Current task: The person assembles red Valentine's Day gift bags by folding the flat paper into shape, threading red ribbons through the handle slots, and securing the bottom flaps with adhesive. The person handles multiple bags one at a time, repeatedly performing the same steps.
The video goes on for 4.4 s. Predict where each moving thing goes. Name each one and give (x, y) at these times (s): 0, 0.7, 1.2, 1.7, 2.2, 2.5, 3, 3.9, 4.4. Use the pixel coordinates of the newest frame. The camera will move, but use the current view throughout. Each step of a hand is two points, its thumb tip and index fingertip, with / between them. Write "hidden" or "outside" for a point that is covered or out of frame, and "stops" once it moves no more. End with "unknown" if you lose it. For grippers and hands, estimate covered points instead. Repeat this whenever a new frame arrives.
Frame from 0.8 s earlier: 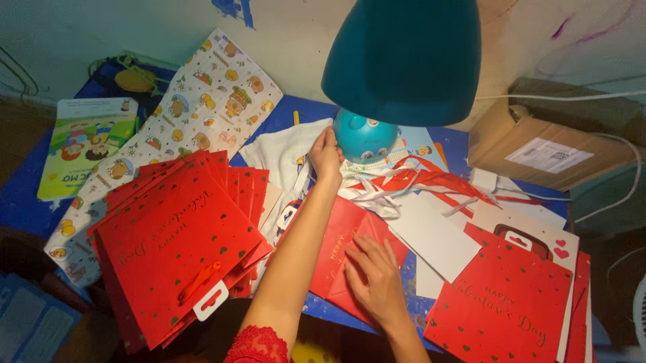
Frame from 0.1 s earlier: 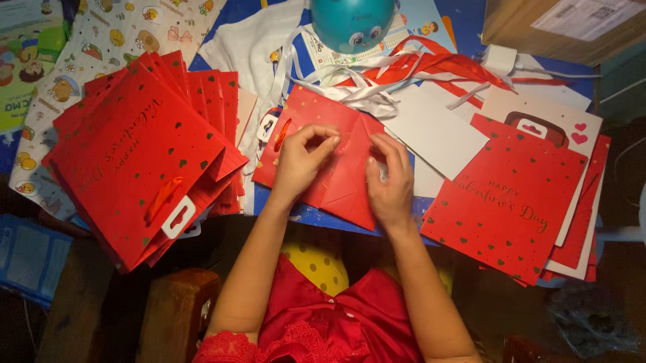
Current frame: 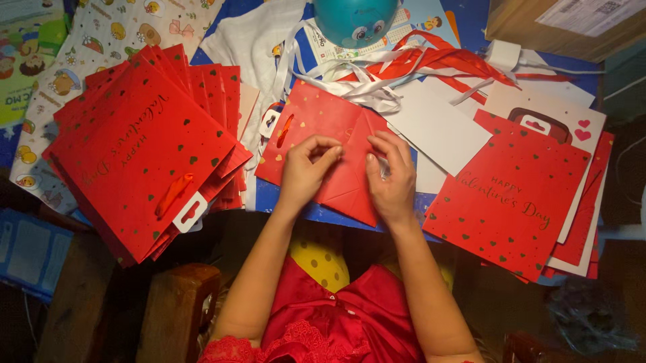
red Valentine's gift bag with gold hearts: (325, 149) (336, 159) (332, 152) stops
left hand: (339, 147)/(341, 144) (354, 201)/(346, 177) (371, 226)/(357, 193) (375, 225)/(362, 192) (373, 223)/(362, 192) (371, 222)/(362, 191) (371, 221)/(362, 193) (372, 223)/(362, 195) (373, 227)/(362, 194)
right hand: (370, 155)/(373, 139) (399, 166)/(397, 165) (376, 167)/(364, 165) (368, 167)/(357, 167) (365, 167)/(358, 168) (365, 167)/(358, 168) (364, 167)/(359, 166) stops

